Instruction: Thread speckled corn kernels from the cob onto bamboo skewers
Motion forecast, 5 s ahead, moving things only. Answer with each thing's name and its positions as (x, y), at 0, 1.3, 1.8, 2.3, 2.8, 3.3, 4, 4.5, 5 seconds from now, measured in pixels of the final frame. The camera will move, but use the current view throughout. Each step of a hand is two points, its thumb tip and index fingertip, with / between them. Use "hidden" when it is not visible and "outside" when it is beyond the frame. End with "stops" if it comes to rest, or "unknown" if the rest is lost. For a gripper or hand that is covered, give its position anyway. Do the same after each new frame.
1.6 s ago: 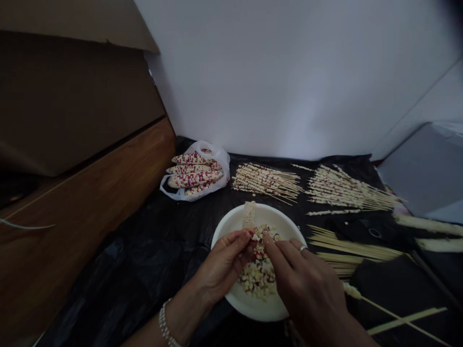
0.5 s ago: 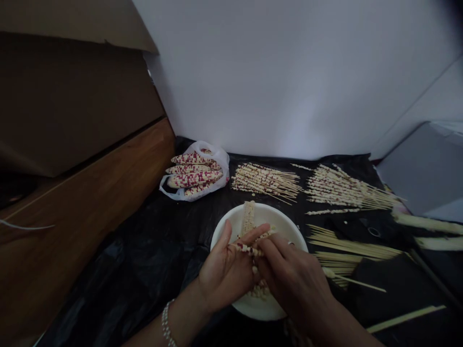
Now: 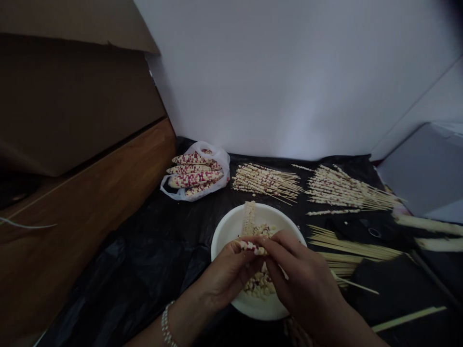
bamboo skewer filled with kernels: (304, 266) (343, 272) (343, 276) (340, 281) (339, 281) (341, 282) (336, 282) (333, 286) (330, 276)
left hand: (264, 250)/(266, 240) (241, 227)/(240, 221) (242, 227)/(240, 221) (246, 228)/(244, 223) (245, 228)/(243, 221) (245, 229)/(244, 223) (243, 227)/(244, 222) (246, 229)/(249, 228) (242, 227)/(245, 222)
right hand: (270, 257)/(253, 238) (283, 247)/(265, 230) (286, 250)/(266, 230) (286, 255)/(266, 231) (285, 254)/(265, 232) (286, 255)/(265, 232) (281, 256)/(263, 232) (278, 261)/(262, 235) (276, 256)/(259, 228)

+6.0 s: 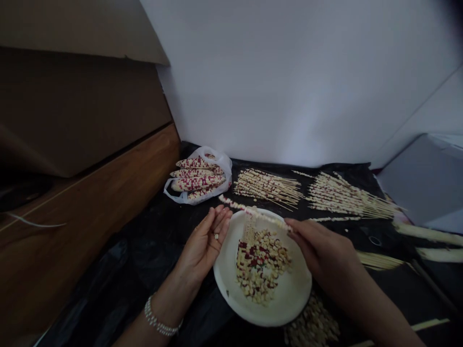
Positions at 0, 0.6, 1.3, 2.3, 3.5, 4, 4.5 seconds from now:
thin bamboo skewer: (405, 333) (405, 333) (405, 333) (405, 333) (405, 333) outside hidden
thin bamboo skewer: (405, 330) (405, 330) (405, 330) (405, 330) (405, 330) (393, 344) hidden
left hand: (217, 213)/(221, 207) (224, 239)/(228, 209) (229, 221)/(259, 229) (239, 228)/(257, 230) (265, 256)/(273, 251) (264, 254)/(267, 250) (260, 249)/(265, 245)

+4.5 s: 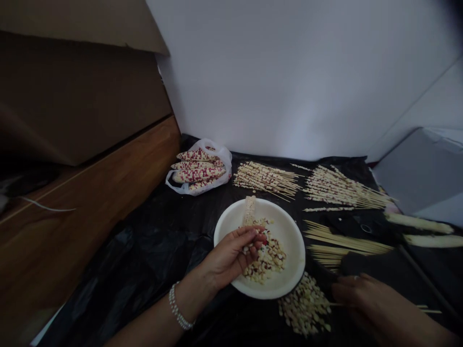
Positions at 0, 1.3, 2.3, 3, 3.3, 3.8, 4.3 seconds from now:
thin bamboo skewer: hidden (323, 261) (326, 264) (316, 268) stops
handful of corn kernels: (248, 249) (238, 239) (239, 241) (240, 243) (247, 252) (244, 241) (242, 243)
left hand: (257, 232)/(262, 229) (245, 222)/(248, 217) (249, 224)/(250, 221) (250, 225)/(250, 223) (257, 233)/(258, 232) (251, 229)/(256, 225) (250, 228)/(255, 220)

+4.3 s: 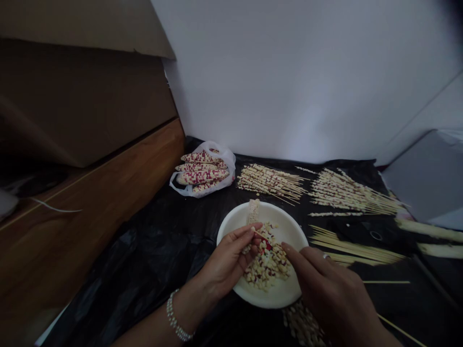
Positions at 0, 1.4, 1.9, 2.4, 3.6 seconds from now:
thin bamboo skewer: (336, 286) (334, 287) (333, 287) (334, 289) (312, 283)
right hand: (306, 267)/(285, 249) (304, 268)/(283, 246) (301, 269)/(281, 246) (307, 272)/(286, 248) outside

